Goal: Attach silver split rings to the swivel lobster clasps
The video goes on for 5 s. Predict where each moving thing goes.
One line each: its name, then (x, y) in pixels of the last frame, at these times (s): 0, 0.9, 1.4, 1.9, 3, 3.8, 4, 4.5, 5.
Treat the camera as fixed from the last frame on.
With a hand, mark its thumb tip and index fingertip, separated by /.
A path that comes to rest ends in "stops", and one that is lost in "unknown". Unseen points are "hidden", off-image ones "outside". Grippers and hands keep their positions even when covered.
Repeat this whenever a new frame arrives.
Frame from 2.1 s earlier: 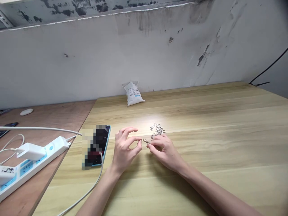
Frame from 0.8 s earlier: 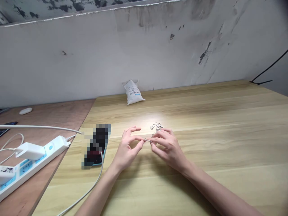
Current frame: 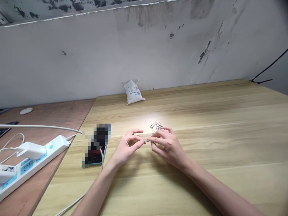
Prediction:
silver swivel lobster clasp: (148, 142) (147, 146) (145, 145) (147, 144) (148, 148) (149, 152) stops
left hand: (144, 141)/(145, 145) (145, 145)/(145, 149) (140, 143)/(142, 147) (141, 142)/(144, 145) (137, 139)/(138, 140) (142, 141)/(145, 141) (144, 141)/(147, 141) stops
right hand: (153, 141)/(146, 141) (152, 143)/(147, 144) (148, 150)/(145, 144) (149, 144)/(148, 145) (149, 148)/(149, 148) (150, 140)/(150, 144) (150, 141)/(149, 144) stops

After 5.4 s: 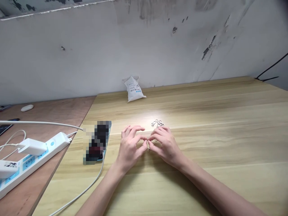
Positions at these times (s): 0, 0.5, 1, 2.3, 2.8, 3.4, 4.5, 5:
right hand: (150, 140)/(150, 143) (150, 140)/(147, 142) (150, 141)/(150, 144) (154, 139)/(154, 143) (154, 136)/(153, 140) (153, 137)/(153, 142) (153, 138)/(153, 141) (154, 137)/(154, 138)

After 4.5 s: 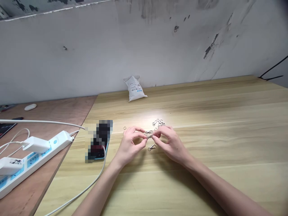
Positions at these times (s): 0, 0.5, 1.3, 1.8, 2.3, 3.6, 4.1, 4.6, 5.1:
silver swivel lobster clasp: (150, 137) (150, 135) (146, 139) (150, 139) (149, 144) (151, 154) stops
silver swivel lobster clasp: (150, 132) (150, 132) (150, 132) (150, 132) (150, 132) (150, 139) (153, 139) (149, 139) (148, 141)
silver split ring: (148, 138) (147, 137) (145, 136) (146, 138) (136, 134) hidden hidden hidden hidden
silver split ring: hidden hidden hidden (146, 133) (146, 133) (149, 138) (149, 139) (147, 139) hidden
left hand: (146, 139)/(147, 141) (144, 139)/(146, 141) (144, 137)/(146, 139) (144, 139)/(146, 141) (134, 135)/(135, 136) (147, 139)/(150, 140) (147, 139)/(147, 140) (145, 138)/(146, 139) (146, 138)/(150, 137)
right hand: (155, 136)/(154, 140) (156, 135)/(155, 137) (151, 141)/(148, 138) (153, 138)/(152, 139) (151, 142)/(153, 146) (152, 139)/(149, 140) (151, 140)/(150, 142) (149, 139)/(149, 140) (149, 140)/(151, 143)

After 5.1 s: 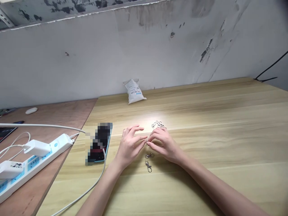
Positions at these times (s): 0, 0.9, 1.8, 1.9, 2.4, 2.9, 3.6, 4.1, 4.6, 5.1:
silver swivel lobster clasp: (147, 143) (147, 142) (148, 141) (148, 141) (149, 141) (150, 141) (151, 142) (148, 142) (149, 151) (149, 151)
left hand: (145, 140)/(149, 139) (145, 141)/(147, 142) (143, 139)/(143, 142) (143, 139)/(144, 142) (145, 140)/(148, 140) (146, 142)/(150, 141) (146, 144)/(148, 145) (145, 144)/(146, 146) (138, 139)/(139, 140) (143, 146)/(144, 139)
right hand: (148, 142)/(150, 145) (147, 143)/(148, 144) (149, 141)/(150, 145) (149, 142)/(150, 146) (151, 142)/(149, 144) (150, 142)/(150, 143) (151, 141)/(150, 143) (151, 141)/(149, 142) (152, 143)/(153, 145) (160, 132)/(158, 131)

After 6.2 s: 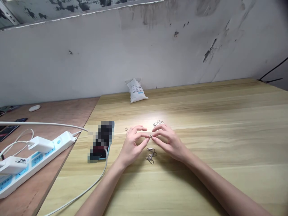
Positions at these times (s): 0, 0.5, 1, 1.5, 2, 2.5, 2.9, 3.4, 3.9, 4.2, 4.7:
silver swivel lobster clasp: (152, 137) (149, 140) (151, 137) (150, 146) stops
silver swivel lobster clasp: hidden hidden hidden hidden (165, 129) (164, 131) (164, 132) (163, 139) (160, 141) (156, 141) (152, 141)
silver split ring: (149, 137) (148, 136) (147, 136) (140, 136) (141, 136) (141, 136) (141, 136) (141, 136) hidden hidden hidden
silver split ring: hidden hidden hidden hidden hidden hidden (161, 133) (161, 138) (158, 140) (154, 141) (151, 141)
left hand: (148, 138)/(151, 139) (144, 137)/(147, 137) (144, 137)/(146, 139) (138, 137)/(139, 138) (136, 136)/(137, 137) (137, 136)/(138, 137) (137, 136)/(138, 137) (138, 137)/(140, 138) (141, 138)/(143, 140) (142, 139)/(144, 140) (149, 141)/(152, 143)
right hand: (155, 137)/(153, 139) (154, 143)/(152, 141) (156, 137)/(155, 139) (152, 142)/(150, 145) (165, 129)/(164, 129) (163, 131)/(163, 133) (166, 133)/(165, 134) (166, 138)/(167, 141) (162, 142)/(164, 145) (159, 139)/(159, 143) (155, 142)/(155, 143)

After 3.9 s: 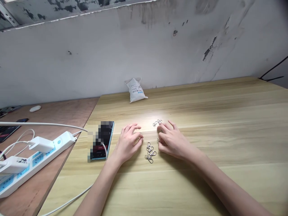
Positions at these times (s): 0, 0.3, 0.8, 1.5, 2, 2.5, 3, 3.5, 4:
silver swivel lobster clasp: (159, 140) (156, 141) (152, 141) (152, 139) (153, 138) (152, 139) (151, 139) (152, 138) (148, 140)
silver split ring: (158, 140) (154, 141) (150, 140) (150, 138) (150, 138) (149, 139) (148, 138) (149, 136) (146, 137)
left hand: (141, 138)/(142, 140) (142, 139)/(144, 140) (148, 141)/(151, 142) (147, 139)/(150, 139) (149, 139)/(150, 141) (148, 138)/(150, 141) (146, 138)/(147, 141) (144, 138)/(148, 139) (144, 138)/(145, 140)
right hand: (161, 141)/(164, 144) (158, 139)/(158, 142) (154, 141)/(154, 143) (155, 140)/(154, 142) (155, 137)/(155, 140) (156, 138)/(153, 142) (153, 139)/(151, 141) (154, 135)/(153, 143) (149, 141)/(148, 136)

